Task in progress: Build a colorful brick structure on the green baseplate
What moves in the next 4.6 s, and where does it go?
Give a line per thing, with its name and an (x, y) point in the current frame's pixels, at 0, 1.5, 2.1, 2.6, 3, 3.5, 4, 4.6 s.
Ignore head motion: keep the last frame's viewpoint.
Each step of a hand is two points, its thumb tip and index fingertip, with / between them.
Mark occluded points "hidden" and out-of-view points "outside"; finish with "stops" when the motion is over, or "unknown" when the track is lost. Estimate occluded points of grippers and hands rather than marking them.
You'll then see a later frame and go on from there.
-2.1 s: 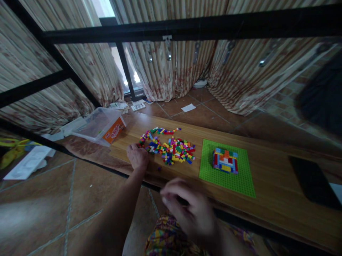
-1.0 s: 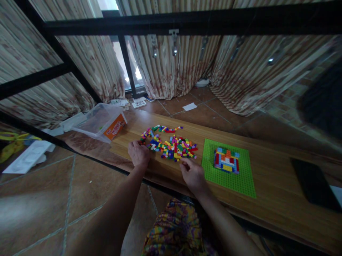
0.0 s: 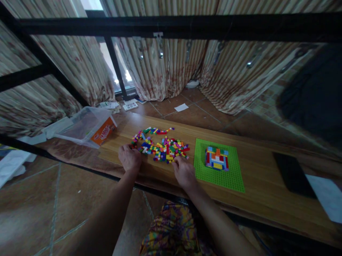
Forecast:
right hand: (175, 162)/(173, 164) (222, 157)/(220, 151) (222, 157)/(215, 157) (224, 157)/(218, 156) (221, 154)/(220, 156) (220, 154)/(220, 156) (221, 154)/(221, 158) (201, 173)/(199, 176)

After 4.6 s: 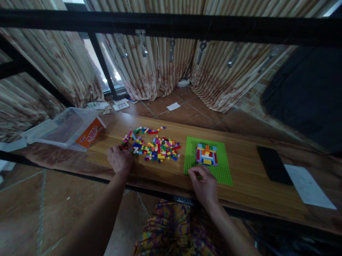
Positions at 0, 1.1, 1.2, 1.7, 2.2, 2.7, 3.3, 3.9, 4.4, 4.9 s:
long yellow brick: (161, 156) (161, 156) (163, 159) (165, 158) (178, 164) (192, 173) (219, 163) (214, 158) (191, 168) (172, 162)
dark green brick: hidden hidden hidden hidden (170, 160) (181, 173) (158, 158) hidden hidden hidden
left hand: (123, 151)/(123, 147) (123, 150)/(123, 147) (123, 150)/(123, 147) (121, 150)/(121, 147) (174, 163)/(174, 155) (192, 176)/(189, 175) (166, 158)/(163, 157) (159, 155)/(162, 151) (154, 158)/(156, 153) (146, 152)/(147, 147)
right hand: (191, 170)/(189, 173) (166, 160)/(163, 160) (166, 161)/(164, 159) (169, 159)/(166, 160) (180, 168)/(177, 167) (192, 176)/(190, 181) (220, 164)/(216, 163) (216, 158)/(214, 158) (194, 164)/(190, 163) (177, 158)/(173, 158)

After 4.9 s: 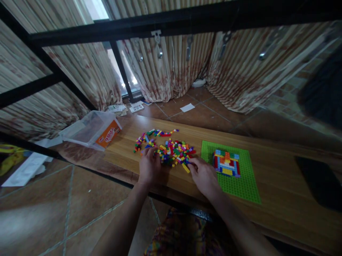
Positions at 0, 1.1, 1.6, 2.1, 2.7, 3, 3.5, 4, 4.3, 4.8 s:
small yellow brick: hidden hidden hidden hidden (184, 164) (188, 172) (202, 179) (228, 162) stops
left hand: (158, 155)/(159, 150) (169, 160)/(174, 158) (168, 167)/(175, 162) (174, 165)/(180, 159) (180, 163)/(181, 171) (186, 171)/(186, 181) (191, 171)/(189, 182) (182, 156)/(176, 157) (185, 155)/(180, 157) (205, 167)/(206, 168)
right hand: (191, 164)/(187, 164) (183, 158)/(183, 159) (186, 159)/(184, 161) (182, 161)/(182, 159) (185, 167)/(180, 165) (188, 173)/(186, 171) (205, 177)/(202, 177) (232, 163)/(225, 163) (231, 162)/(226, 165) (231, 165)/(224, 166)

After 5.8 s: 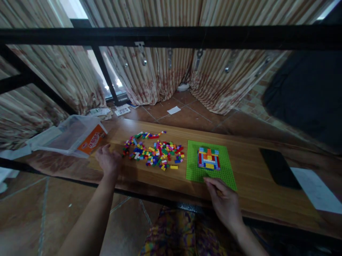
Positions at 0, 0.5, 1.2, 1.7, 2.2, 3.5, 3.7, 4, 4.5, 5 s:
green rectangular brick: hidden (167, 156) (197, 155) (215, 157) (214, 160) (208, 161) stops
left hand: (114, 152)/(110, 146) (114, 153)/(116, 148) stops
right hand: (207, 184)/(202, 180) (170, 158)/(166, 155) (198, 159)/(196, 154) (218, 161)/(217, 156) (219, 163)/(214, 158) (214, 163)/(209, 163) (213, 163)/(208, 162) (213, 164)/(208, 163) (217, 166)/(208, 162) (212, 188)/(205, 184)

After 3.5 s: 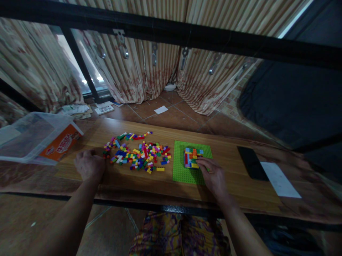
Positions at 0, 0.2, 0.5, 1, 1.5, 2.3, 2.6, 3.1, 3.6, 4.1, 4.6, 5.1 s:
right hand: (200, 163)/(195, 163) (199, 163)/(195, 163) (200, 164)/(194, 163) (203, 166)/(194, 163) (198, 189)/(192, 185) (160, 172)/(156, 169) (163, 171)/(161, 168) (160, 165)/(158, 166) (137, 153)/(134, 155) (122, 147)/(122, 149) (155, 171)/(152, 168) (204, 172)/(203, 167)

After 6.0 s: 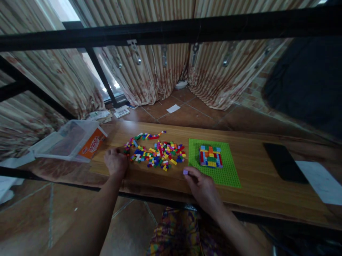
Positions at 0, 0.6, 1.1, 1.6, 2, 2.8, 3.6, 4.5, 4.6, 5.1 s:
small lilac brick: (185, 172) hidden hidden hidden (174, 165) stops
dark blue brick: hidden hidden (141, 154) (147, 155) (188, 177) hidden (200, 206) (211, 188) (217, 173) (213, 163)
right hand: (187, 174)/(183, 170) (153, 164)/(150, 163) (141, 155)/(140, 154) (149, 156)/(145, 155) (198, 176)/(196, 174) (195, 187)/(192, 184) (204, 213)/(201, 203) (215, 193)/(209, 184) (220, 179)/(216, 172) (216, 166)/(212, 163)

